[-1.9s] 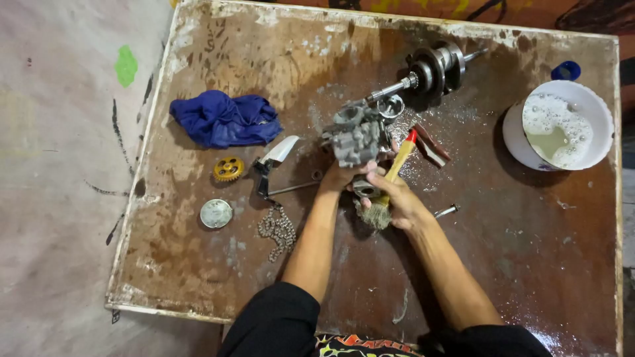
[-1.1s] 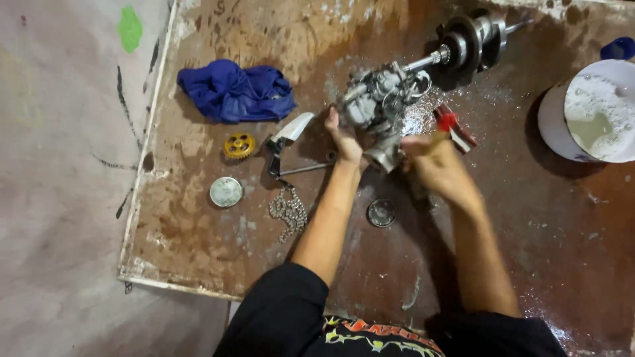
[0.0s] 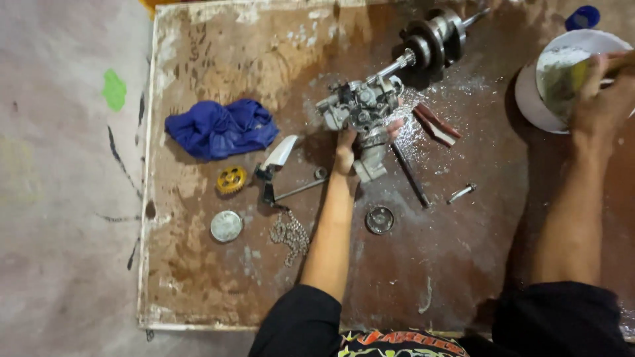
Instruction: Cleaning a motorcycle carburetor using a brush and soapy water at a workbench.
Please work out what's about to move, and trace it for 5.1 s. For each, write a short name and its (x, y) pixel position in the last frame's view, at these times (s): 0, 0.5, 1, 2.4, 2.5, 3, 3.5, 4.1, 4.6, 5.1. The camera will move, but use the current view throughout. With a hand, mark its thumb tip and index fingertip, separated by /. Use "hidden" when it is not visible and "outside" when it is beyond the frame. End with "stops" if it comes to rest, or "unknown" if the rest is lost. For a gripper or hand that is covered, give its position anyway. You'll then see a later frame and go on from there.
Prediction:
grey metal carburetor: (364, 119) (371, 120) (365, 116) (352, 121) (353, 120) (337, 128) (352, 124) (335, 121) (330, 117) (342, 116)
wooden paintbrush with red tip: (595, 72) (609, 75) hidden (427, 155) (405, 167) (430, 153) (435, 124) (427, 122) (403, 183) (428, 172)
left hand: (350, 127)/(381, 99) (359, 125)/(386, 108) (354, 122)/(378, 102) (352, 133)/(355, 122) (351, 132)/(355, 119) (337, 130)/(354, 120) (353, 136)/(347, 117) (332, 128)/(345, 105) (321, 127)/(344, 108) (339, 124)/(350, 109)
right hand: (593, 71)/(594, 68) (608, 78)/(613, 71) unknown

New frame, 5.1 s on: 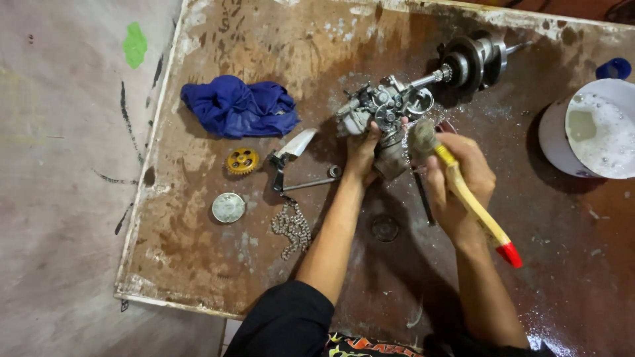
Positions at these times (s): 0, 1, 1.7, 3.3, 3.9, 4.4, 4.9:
grey metal carburetor: (377, 117) (392, 125) (396, 132) (382, 120) (380, 131) (395, 137) (406, 137)
wooden paintbrush with red tip: (464, 190) (500, 169) (475, 176) (431, 125) (602, 107) (604, 142) (599, 140)
left hand: (374, 124)/(385, 111) (390, 136)/(388, 122) (398, 145)/(394, 118) (341, 134)/(362, 128) (333, 132)/(353, 120) (345, 128)/(369, 136) (362, 132)/(382, 114)
right hand: (431, 156)/(433, 138) (452, 122)/(464, 119) (440, 143)/(437, 148) (404, 128)/(398, 133) (570, 114)/(560, 121) (598, 134)/(602, 135) (608, 171)/(603, 168)

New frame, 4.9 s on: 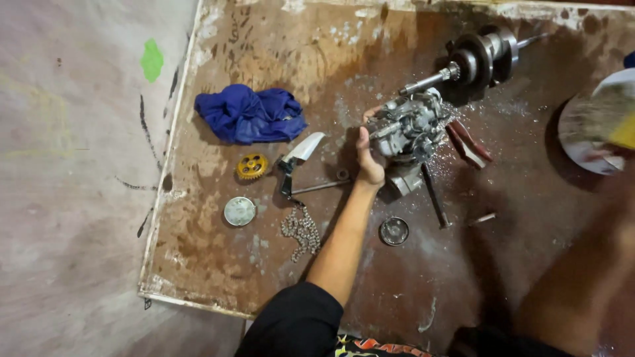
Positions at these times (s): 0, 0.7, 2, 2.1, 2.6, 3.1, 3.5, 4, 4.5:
grey metal carburetor: (409, 132) (391, 133) (394, 126) (386, 126) (404, 133) (389, 123) (397, 123) (404, 123) (410, 123)
wooden paintbrush with red tip: (617, 129) (474, 99) (478, 127) (420, 129) (497, 116) (499, 138) (488, 110) (509, 64) (564, 102)
left hand: (362, 128)/(383, 109) (351, 130)/(369, 110) (356, 120)/(373, 105) (362, 118)/(373, 108) (365, 127)/(377, 105) (367, 132)/(369, 109) (415, 144)/(375, 107) (429, 150)/(383, 108) (433, 153)/(385, 109)
right hand: (627, 163)/(621, 159) (439, 91)/(433, 92) (427, 99)/(422, 99) (399, 104)/(399, 102) (473, 81)/(467, 81) (463, 105)/(450, 111) (446, 91)/(437, 104) (470, 50)/(471, 54) (487, 95)/(490, 93)

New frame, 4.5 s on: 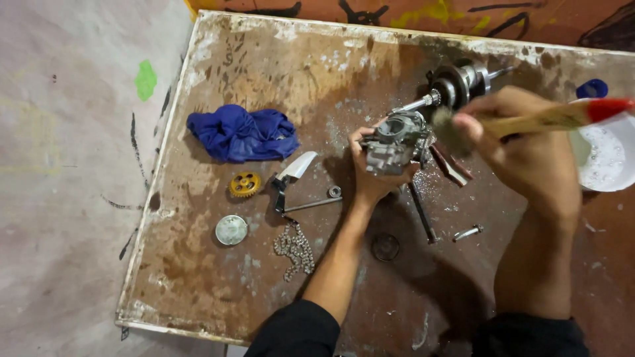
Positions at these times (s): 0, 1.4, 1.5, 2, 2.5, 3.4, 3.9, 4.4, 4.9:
grey metal carburetor: (397, 144) (377, 150) (376, 152) (394, 155) (397, 165) (400, 165) (401, 174) (397, 177) (399, 180)
wooden paintbrush with red tip: (526, 122) (495, 172) (519, 162) (489, 148) (479, 158) (424, 195) (471, 198) (459, 195) (464, 194)
left hand: (419, 171)/(375, 131) (328, 147)/(356, 141) (330, 146)/(357, 138) (352, 153)/(375, 135) (358, 158)/(383, 139) (354, 165)/(380, 140) (356, 168)/(386, 142) (348, 165)/(386, 141) (354, 169)/(389, 146)
right hand: (463, 117)/(466, 115) (459, 136)/(458, 136) (477, 125)/(476, 124) (446, 111)/(440, 122) (443, 126)/(442, 131) (423, 201)/(414, 171) (450, 191)/(449, 187) (430, 192)/(429, 184) (431, 192)/(430, 190)

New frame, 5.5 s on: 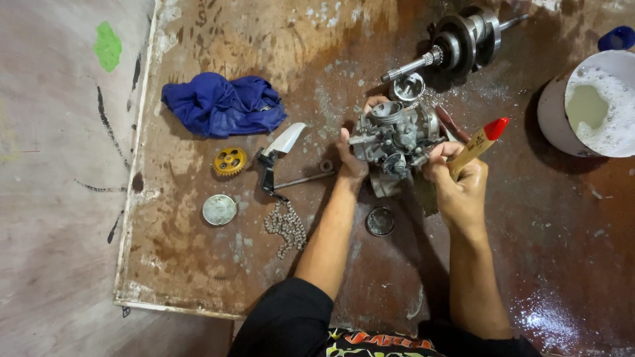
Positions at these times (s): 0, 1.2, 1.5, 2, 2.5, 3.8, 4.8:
grey metal carburetor: (394, 144) (383, 129) stops
wooden paintbrush with red tip: (463, 159) (609, 98) outside (626, 87) outside outside outside
left hand: (344, 132)/(387, 105) (330, 119)/(362, 102) (331, 118)/(366, 99) (331, 119)/(364, 100) (331, 116)/(367, 96) (331, 114)/(353, 105) (328, 111)/(354, 98)

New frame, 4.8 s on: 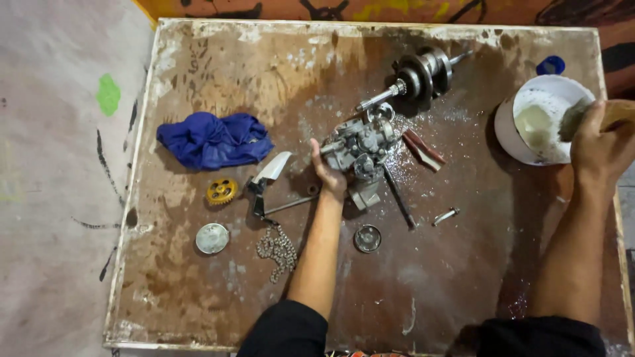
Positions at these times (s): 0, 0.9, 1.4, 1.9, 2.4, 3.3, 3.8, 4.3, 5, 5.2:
grey metal carburetor: (359, 155) (366, 149) (360, 160) (364, 159) (360, 154) (352, 143) (354, 142) (355, 140) (372, 160) (366, 159)
wooden paintbrush with red tip: (603, 114) (450, 139) (479, 159) (434, 209) (418, 224) (379, 168) (376, 189) (372, 191) (454, 151) (427, 143)
left hand: (309, 143)/(331, 130) (324, 137)/(353, 123) (318, 145)/(346, 129) (325, 164)/(330, 142) (324, 144)/(351, 129) (313, 141)/(336, 126) (310, 138)/(343, 126) (306, 139)/(341, 127) (327, 146)/(355, 132) (318, 142)/(350, 131)
right hand: (601, 112)/(593, 113) (415, 126)/(417, 132) (436, 121)/(434, 124) (398, 171)/(400, 169) (376, 182)/(381, 181) (368, 155)/(371, 158) (364, 182)/(369, 178) (358, 185)/(361, 182) (411, 138)/(408, 142) (402, 140)/(404, 140)

